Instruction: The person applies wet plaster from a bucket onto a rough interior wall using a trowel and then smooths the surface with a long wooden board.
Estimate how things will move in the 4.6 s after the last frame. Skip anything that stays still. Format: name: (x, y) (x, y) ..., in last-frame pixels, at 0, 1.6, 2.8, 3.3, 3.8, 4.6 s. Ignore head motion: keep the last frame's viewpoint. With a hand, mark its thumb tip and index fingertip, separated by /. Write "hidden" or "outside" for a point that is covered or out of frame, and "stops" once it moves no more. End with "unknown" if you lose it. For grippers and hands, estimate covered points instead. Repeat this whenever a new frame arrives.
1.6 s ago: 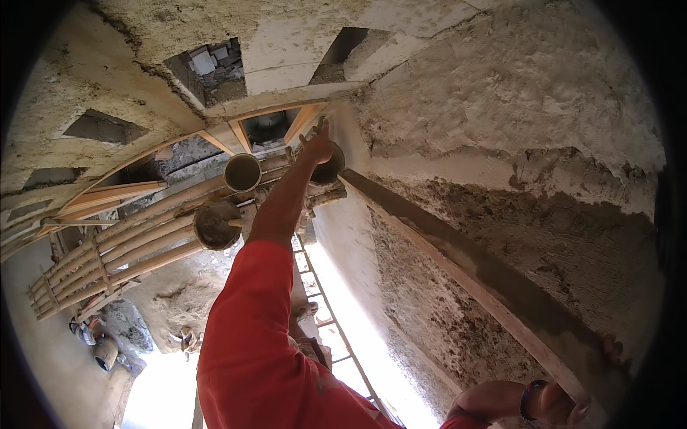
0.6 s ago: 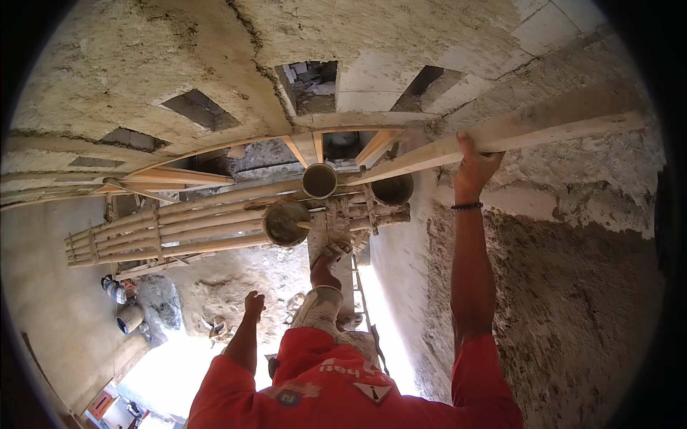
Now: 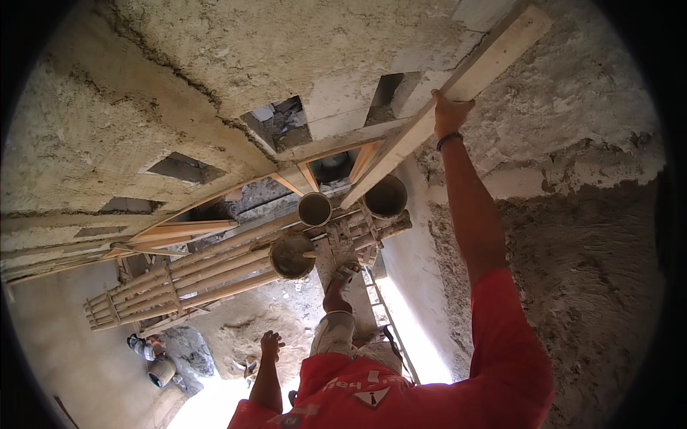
long wooden board: (435, 116) (424, 100) stops
left hand: (276, 332)/(274, 328) (305, 295)/(303, 287) (305, 321)/(306, 318) (301, 319)/(300, 315) (294, 326)/(294, 322) (295, 351)/(293, 346)
right hand: (434, 90)/(468, 95) (441, 375)/(443, 371) (446, 366)/(450, 360) (449, 365)/(453, 359) (439, 370)/(444, 366) (443, 372)/(445, 367)

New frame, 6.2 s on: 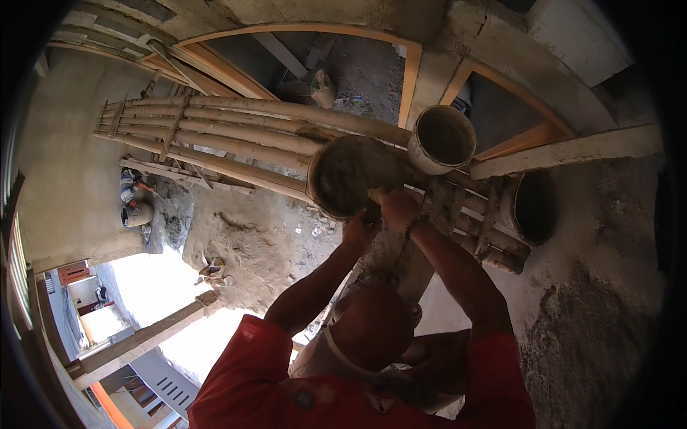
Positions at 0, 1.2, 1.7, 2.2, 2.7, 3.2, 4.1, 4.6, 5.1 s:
dark bucket of wet plaster: (354, 178) (355, 179) (356, 180) (350, 179) (343, 180) (347, 184) (344, 177) (337, 172) (351, 175)
wooden-handled trowel: (375, 194) (421, 158) (410, 163) (366, 181) (360, 162) (343, 155) (377, 151) (384, 164) (363, 176)
left hand: (383, 222)/(375, 208) (365, 211)/(364, 204) (351, 204)/(340, 197) (343, 208)/(331, 193) (325, 193)/(322, 177) (320, 182)/(320, 167) (312, 176)/(314, 163) (301, 151)/(309, 149) (308, 146)/(314, 144)
right hand: (385, 206)/(383, 194) (440, 149)/(447, 147) (420, 158)/(428, 157) (373, 175)/(380, 170) (360, 148)/(365, 145) (338, 150)/(342, 147) (361, 160)/(368, 154) (371, 159)/(382, 154) (347, 181)/(355, 177)

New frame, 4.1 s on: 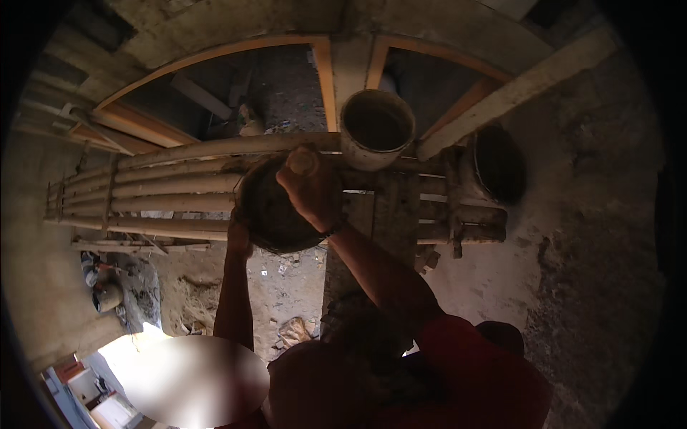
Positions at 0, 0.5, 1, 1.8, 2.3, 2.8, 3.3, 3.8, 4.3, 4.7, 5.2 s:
dark bucket of wet plaster: (279, 207) (272, 204) (285, 202) (347, 229) (433, 256) (409, 250) stops
wooden-handled trowel: (301, 165) (310, 176) (290, 198) (512, 208) (513, 235) (443, 249) (438, 275) (442, 277) (426, 279) (434, 273) (448, 254)
left hand: (246, 216)/(245, 202) (229, 193)/(237, 188) (231, 185)/(237, 181) (318, 198)/(322, 212) (433, 245)/(427, 248) (377, 253)/(373, 234) (368, 263)/(362, 237) stops
right hand: (288, 181)/(293, 172) (294, 175)/(306, 166) (276, 209)/(284, 201) (546, 159)/(555, 135) (566, 224)/(573, 211) (446, 264)/(452, 262) (442, 296)/(450, 296) (453, 295)/(448, 276) (443, 295)/(437, 280) (450, 291)/(441, 275) (464, 271)/(460, 257)

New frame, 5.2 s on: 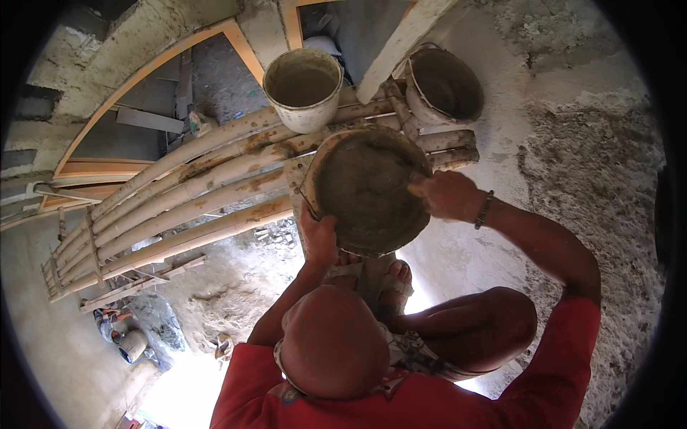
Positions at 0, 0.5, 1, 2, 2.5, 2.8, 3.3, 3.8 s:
wooden-handled trowel: (411, 184) (383, 218) (395, 213) (413, 217) (406, 201) (465, 196) (618, 196) (418, 197)
right hand: (434, 197)/(425, 184) (423, 237)/(414, 219) (423, 233)/(417, 219) (421, 228)/(423, 207) (436, 233)/(443, 211) (500, 238)/(506, 213) (607, 196)/(610, 187) (433, 209)/(431, 197)

